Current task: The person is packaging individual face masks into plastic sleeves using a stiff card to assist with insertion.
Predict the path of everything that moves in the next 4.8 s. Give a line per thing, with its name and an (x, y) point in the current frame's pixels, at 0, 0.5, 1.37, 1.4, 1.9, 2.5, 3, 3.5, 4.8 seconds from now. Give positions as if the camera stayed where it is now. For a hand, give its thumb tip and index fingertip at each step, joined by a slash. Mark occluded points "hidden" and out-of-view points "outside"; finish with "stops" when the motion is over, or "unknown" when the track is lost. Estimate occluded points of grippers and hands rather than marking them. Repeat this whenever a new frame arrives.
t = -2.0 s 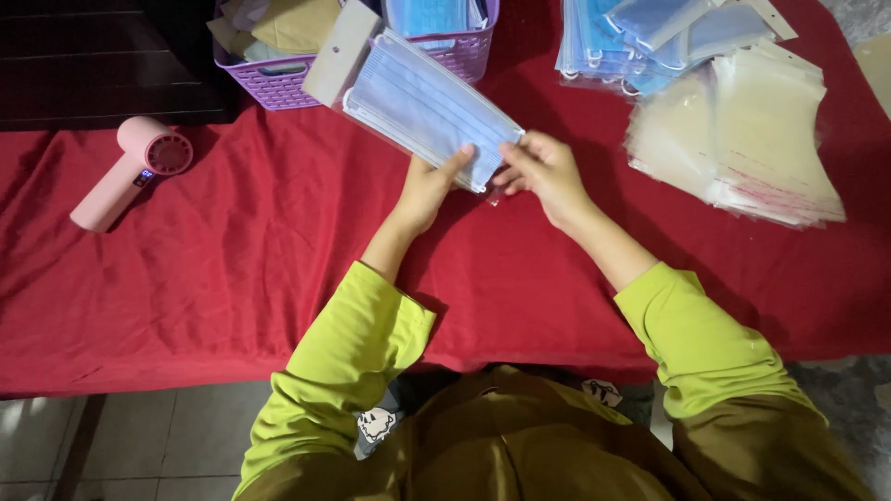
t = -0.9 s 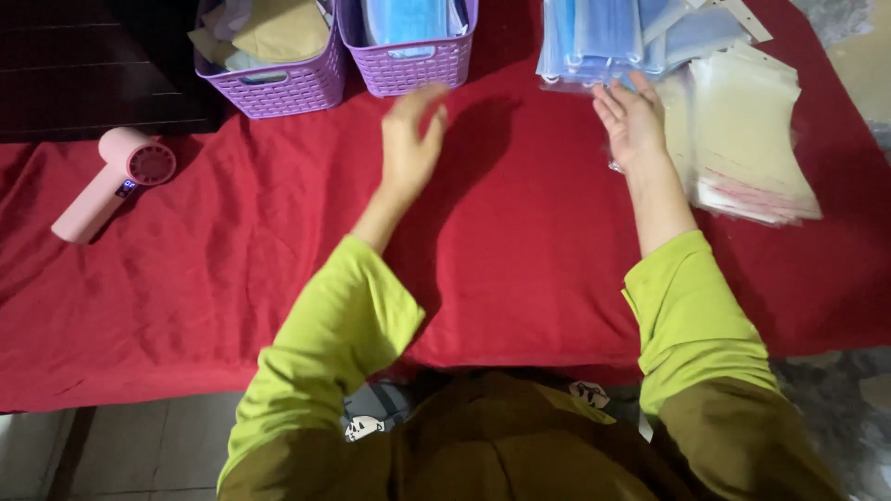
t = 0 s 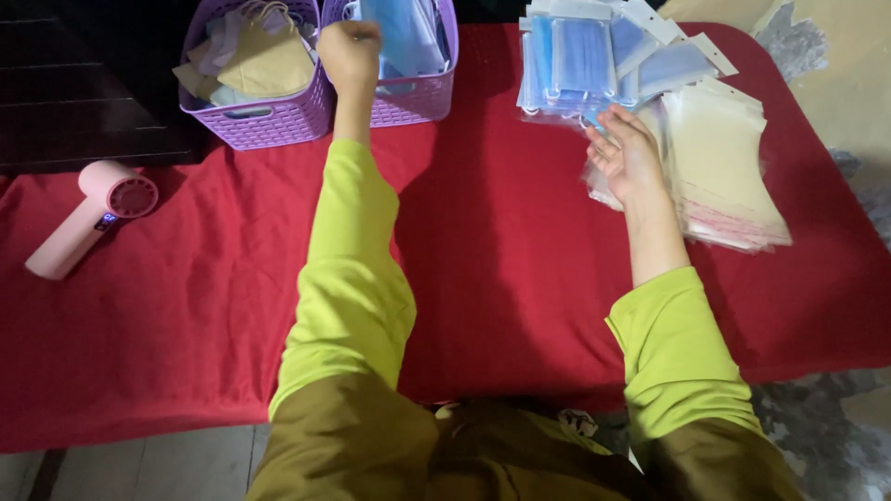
bright blue face mask: (394, 32) (442, 157) (433, 219) stops
clear plastic sleeve with white header: hidden (714, 153) (581, 158) (556, 164) (423, 156) (383, 168) (378, 141) (341, 147) (391, 134)
left hand: (366, 43)/(383, 32) (433, 199)/(441, 185) (445, 209)/(448, 199) (448, 210)/(449, 200) (436, 184)/(432, 177) (346, 152)/(360, 149) (442, 200)/(429, 167) (410, 179)/(394, 152) (434, 194)/(428, 176)
right hand: (605, 116)/(611, 106) (703, 125)/(698, 108) (557, 132)/(560, 128) (534, 137)/(537, 132) (456, 187)/(469, 135) (456, 198)/(459, 191) (453, 195)/(457, 184) (477, 187)/(500, 156) (462, 177)/(462, 166)

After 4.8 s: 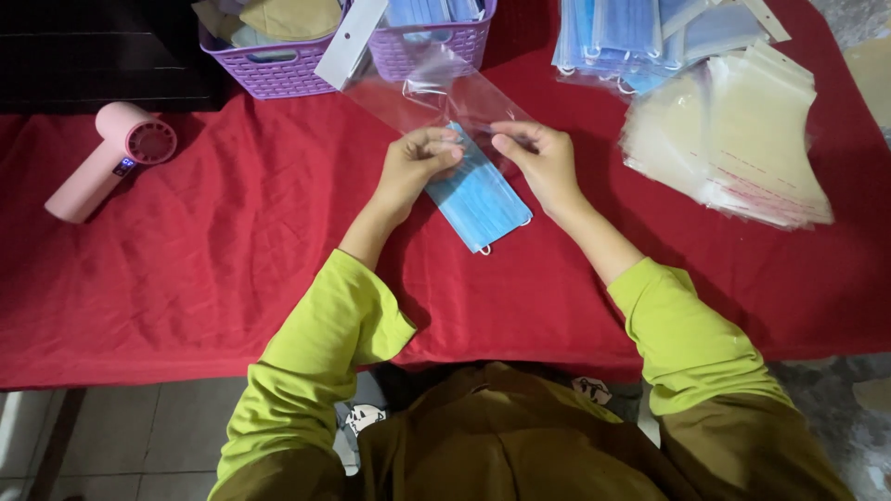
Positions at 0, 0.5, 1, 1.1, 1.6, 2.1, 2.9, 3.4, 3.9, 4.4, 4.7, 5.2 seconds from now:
bright blue face mask: (472, 188) (472, 188) (472, 188) (467, 189) (481, 197) (508, 216) (509, 221) (505, 202) (503, 192) (495, 202) (497, 214) (499, 233)
clear plastic sleeve with white header: (420, 86) (421, 95) (396, 140) (402, 145) (431, 151) (451, 156) (461, 160) (408, 110) (419, 114) (438, 119) (440, 122) (448, 134)
left hand: (462, 154)/(456, 135) (453, 126)/(451, 119) (445, 141)/(441, 148) (451, 147)/(453, 151) (445, 136)/(454, 140) (451, 143)/(457, 151) (460, 148)/(469, 161) (422, 120)/(372, 62) (441, 128)/(400, 73) (463, 151)/(440, 87) (465, 155)/(455, 95) (468, 158)/(475, 106)
right hand: (493, 136)/(493, 124) (502, 133)/(484, 137) (481, 175)/(501, 155) (475, 178)/(497, 164) (485, 182)/(491, 169) (483, 180)/(472, 141) (486, 166)/(479, 158) (504, 140)/(501, 136) (512, 130)/(510, 128) (499, 141)/(490, 141) (478, 144)/(473, 156) (471, 166)/(472, 180)

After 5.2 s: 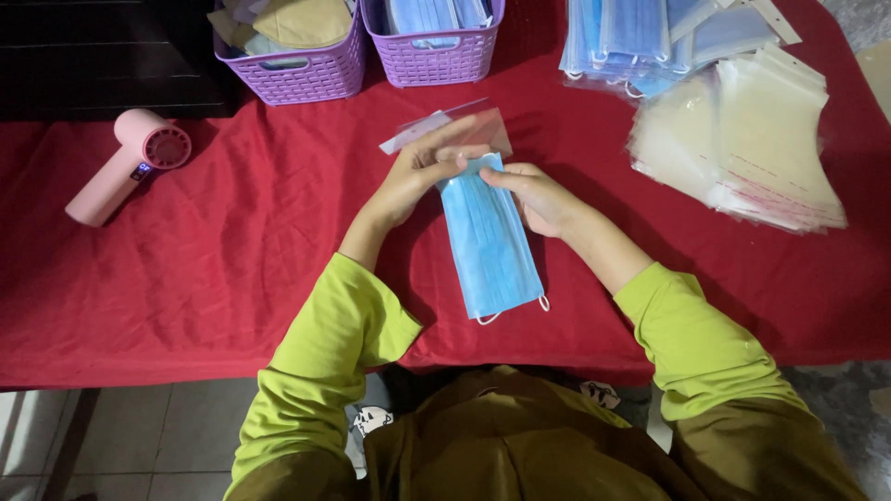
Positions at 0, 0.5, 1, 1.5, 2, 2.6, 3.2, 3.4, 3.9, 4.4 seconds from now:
bright blue face mask: (490, 238) (473, 168) (456, 149) (460, 141) (449, 129) (452, 120) (446, 115) (417, 103) (426, 107) (437, 112)
clear plastic sleeve with white header: (451, 139) (408, 124) (391, 111) (404, 117) (398, 106) (417, 106) (413, 96) (392, 93) (405, 98) (415, 103)
left hand: (471, 163)/(478, 112) (422, 123)/(396, 78) (410, 115)/(371, 66) (429, 130)/(399, 74) (441, 122)/(378, 66) (433, 124)/(418, 109) (467, 143)/(459, 126) (438, 123)/(432, 114) (445, 128)/(436, 119) (456, 135)/(449, 126)
right hand: (474, 171)/(476, 184) (492, 174)/(482, 169) (504, 166)/(494, 160) (512, 146)/(510, 130) (496, 158)/(492, 152) (497, 149)/(494, 141) (497, 149)/(493, 140) (517, 132)/(507, 131) (502, 153)/(505, 142) (497, 150)/(487, 150)

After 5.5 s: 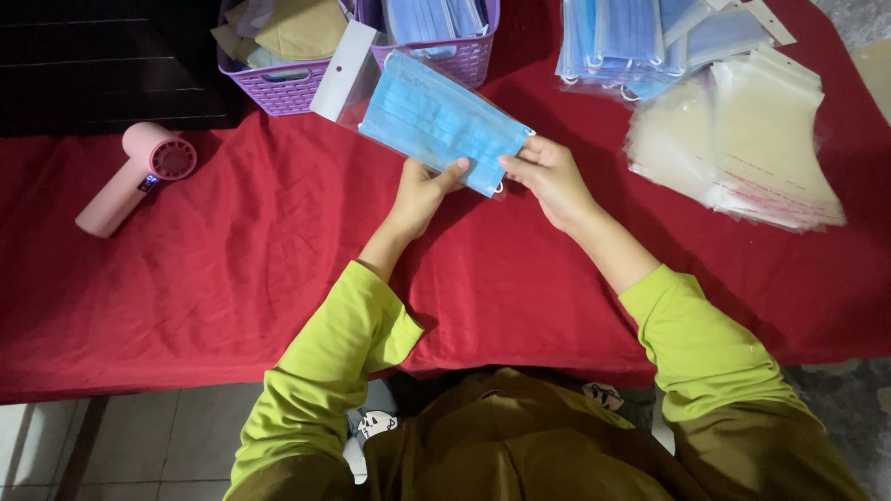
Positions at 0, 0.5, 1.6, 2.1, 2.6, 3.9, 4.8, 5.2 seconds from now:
bright blue face mask: (445, 124) (443, 125) (437, 129) (443, 133) (619, 31) (661, 35) stops
clear plastic sleeve with white header: (423, 113) (424, 114) (422, 122) (431, 128) (619, 31) (661, 34) stops
pale blue face mask: hidden hidden (417, 22) (417, 22) (417, 22) (443, 10) (479, 167) (474, 172)
left hand: (471, 153)/(470, 147) (484, 164)/(477, 155) (493, 178)/(490, 158) (474, 158)/(470, 148) (476, 174)/(477, 131) (410, 6)/outside (468, 175)/(432, 106) (465, 177)/(469, 152)
right hand: (493, 159)/(494, 141) (497, 158)/(485, 152) (489, 168)/(474, 155) (499, 158)/(504, 138) (659, 67)/(655, 70) (625, 89)/(625, 84) (600, 99)/(597, 87) (755, 140)/(746, 137)

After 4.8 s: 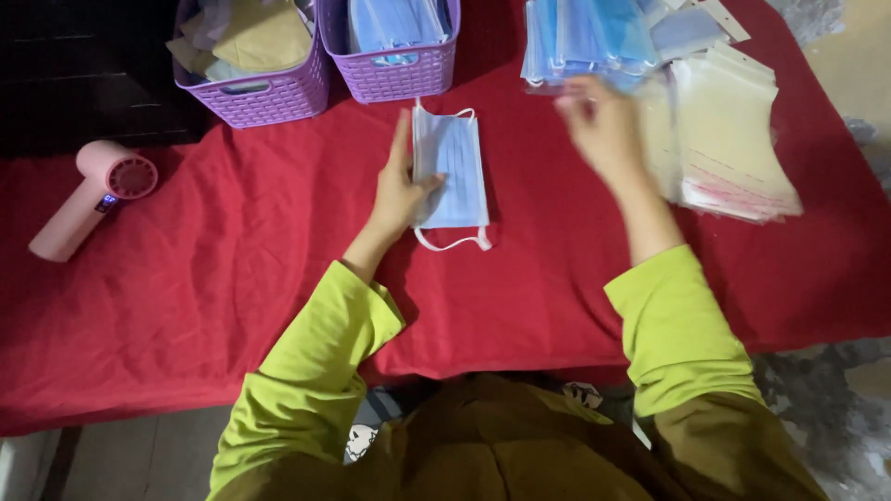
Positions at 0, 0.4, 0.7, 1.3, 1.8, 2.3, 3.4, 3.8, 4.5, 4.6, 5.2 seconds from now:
pale blue face mask: (450, 170) (446, 175) (446, 178) (444, 168) (462, 171) (462, 197) (456, 218) (465, 205) (470, 189) (470, 190) (456, 218)
clear plastic sleeve with white header: hidden (722, 119) (656, 53) (418, 135) (430, 128) (425, 146) (420, 140) (405, 134) (379, 135) (381, 128) (402, 132)
left hand: (441, 178)/(401, 112) (438, 180)/(441, 156) (440, 170)/(445, 159) (432, 159)/(437, 156) (438, 159)/(455, 155) (426, 148)/(423, 131) (432, 154)/(387, 112) (428, 156)/(397, 114) (407, 142)/(375, 111) (416, 146)/(379, 104) (427, 158)/(403, 104)
right hand: (564, 98)/(561, 86) (717, 132)/(708, 129) (641, 84)/(639, 75) (474, 153)/(487, 109) (502, 121)/(513, 81) (474, 139)/(467, 136) (459, 172)/(454, 162) (459, 164)/(464, 140) (474, 156)/(482, 133) (473, 156)/(481, 134) (467, 159)/(448, 162)

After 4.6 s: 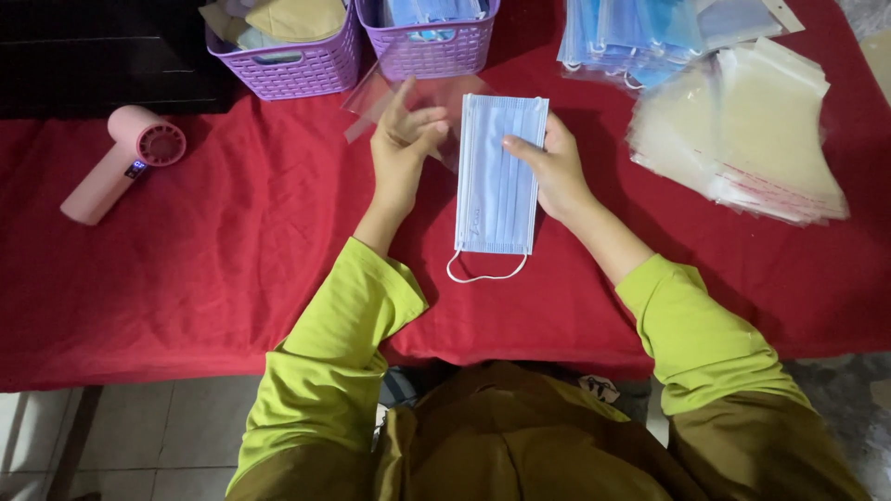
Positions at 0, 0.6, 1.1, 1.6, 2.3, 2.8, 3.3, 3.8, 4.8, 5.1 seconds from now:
pale blue face mask: (500, 174) (483, 202) (478, 217) (464, 146) (473, 124) (462, 122) (463, 117) (467, 110) (434, 89) (440, 91)
clear plastic sleeve with white header: (411, 104) (433, 110) (436, 115) (392, 103) (390, 92) (402, 100) (435, 110) (442, 99) (406, 80) (409, 80)
left hand: (446, 125)/(410, 79) (457, 138)/(435, 81) (460, 146)/(458, 88) (408, 115)/(361, 62) (422, 112)/(350, 57) (411, 94)/(384, 70) (451, 123)/(450, 111) (453, 123)/(463, 122) (401, 97)/(426, 99) (407, 100)/(425, 104)
right hand: (504, 139)/(513, 116) (497, 141)/(477, 144) (485, 158)/(467, 167) (493, 178)/(487, 164) (517, 133)/(517, 120) (505, 132)/(513, 128) (508, 128)/(514, 126) (510, 123)/(516, 117) (524, 120)/(526, 117) (512, 129)/(512, 120)

